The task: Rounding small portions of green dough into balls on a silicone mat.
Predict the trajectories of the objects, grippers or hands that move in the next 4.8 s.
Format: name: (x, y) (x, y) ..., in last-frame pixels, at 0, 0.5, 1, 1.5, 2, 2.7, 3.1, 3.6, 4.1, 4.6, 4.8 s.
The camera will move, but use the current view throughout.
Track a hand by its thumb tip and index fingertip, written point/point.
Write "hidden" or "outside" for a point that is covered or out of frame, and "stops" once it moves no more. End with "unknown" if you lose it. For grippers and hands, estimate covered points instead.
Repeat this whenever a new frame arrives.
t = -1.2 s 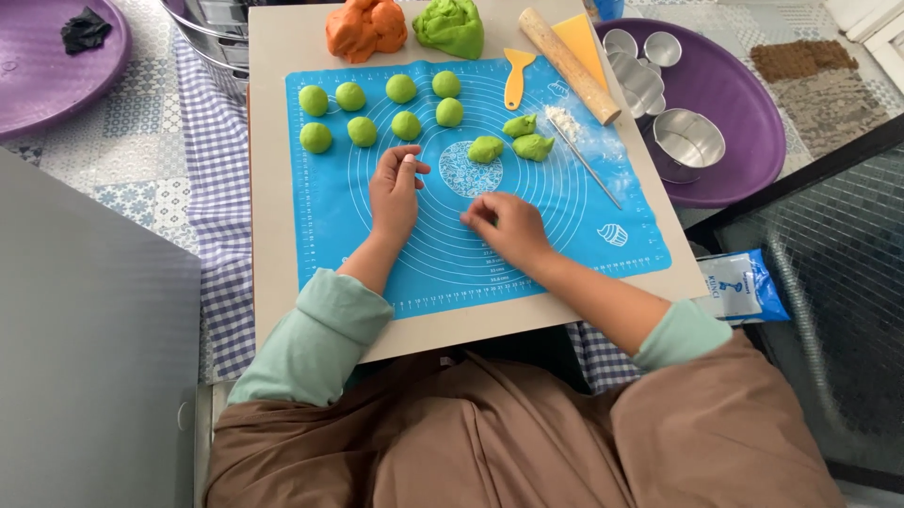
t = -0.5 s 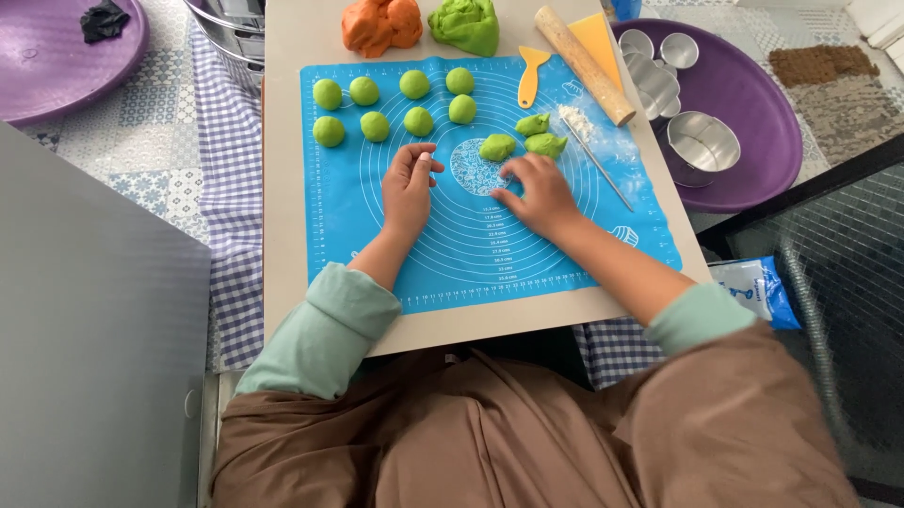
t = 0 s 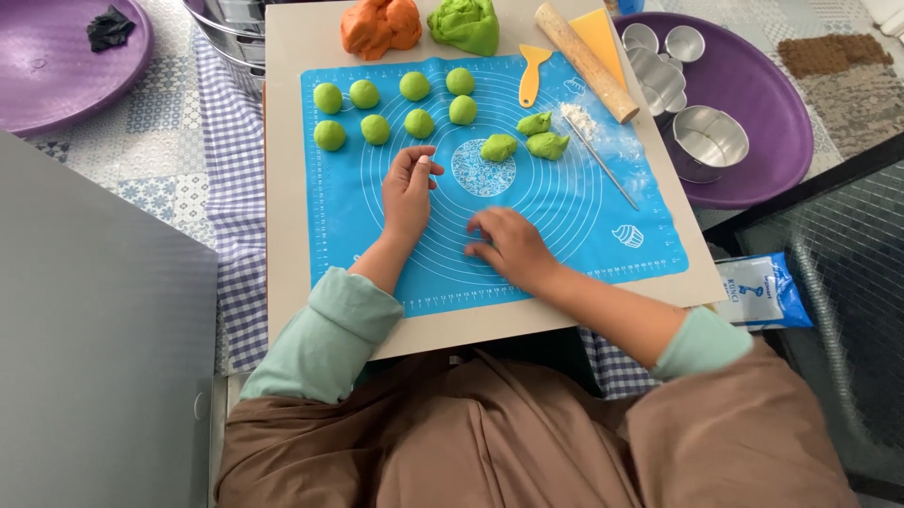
right hand: (462, 248)/(471, 230) (514, 224)/(521, 215) (454, 216)/(467, 211) (509, 254)/(518, 249) (439, 217)/(458, 204) (503, 234)/(523, 228) (422, 230)/(441, 222) (496, 276)/(514, 263) (454, 203)/(476, 202) (514, 214)/(510, 193) (485, 237)/(501, 214)

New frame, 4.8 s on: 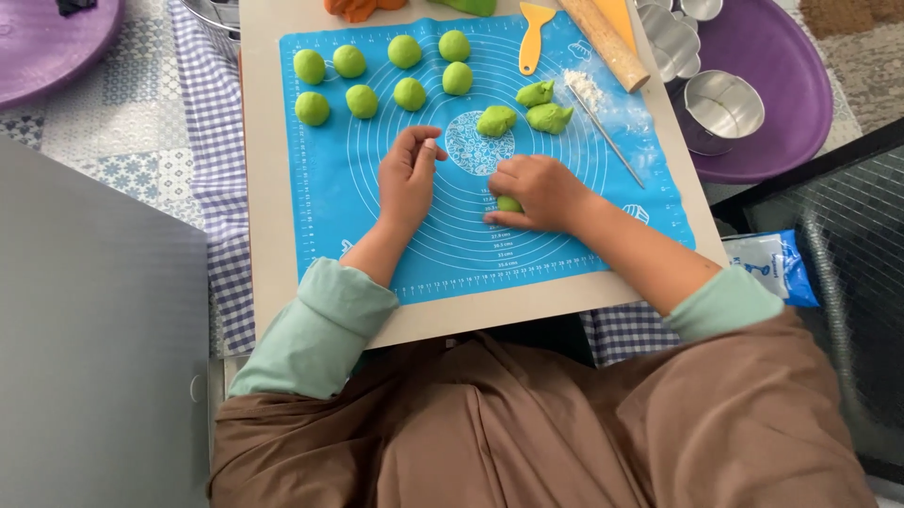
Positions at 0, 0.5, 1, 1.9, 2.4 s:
small green dough ball: (510, 203) (493, 181) (474, 157) (460, 156) (439, 150)
left hand: (425, 142)/(440, 133) (430, 145)/(445, 137) (484, 175)/(472, 125) (450, 148)/(471, 121) (424, 130)/(453, 138)
right hand: (483, 220)/(499, 194) (453, 159)/(448, 162) (490, 103)/(449, 134) (484, 126)/(448, 125) (443, 157)/(451, 116)

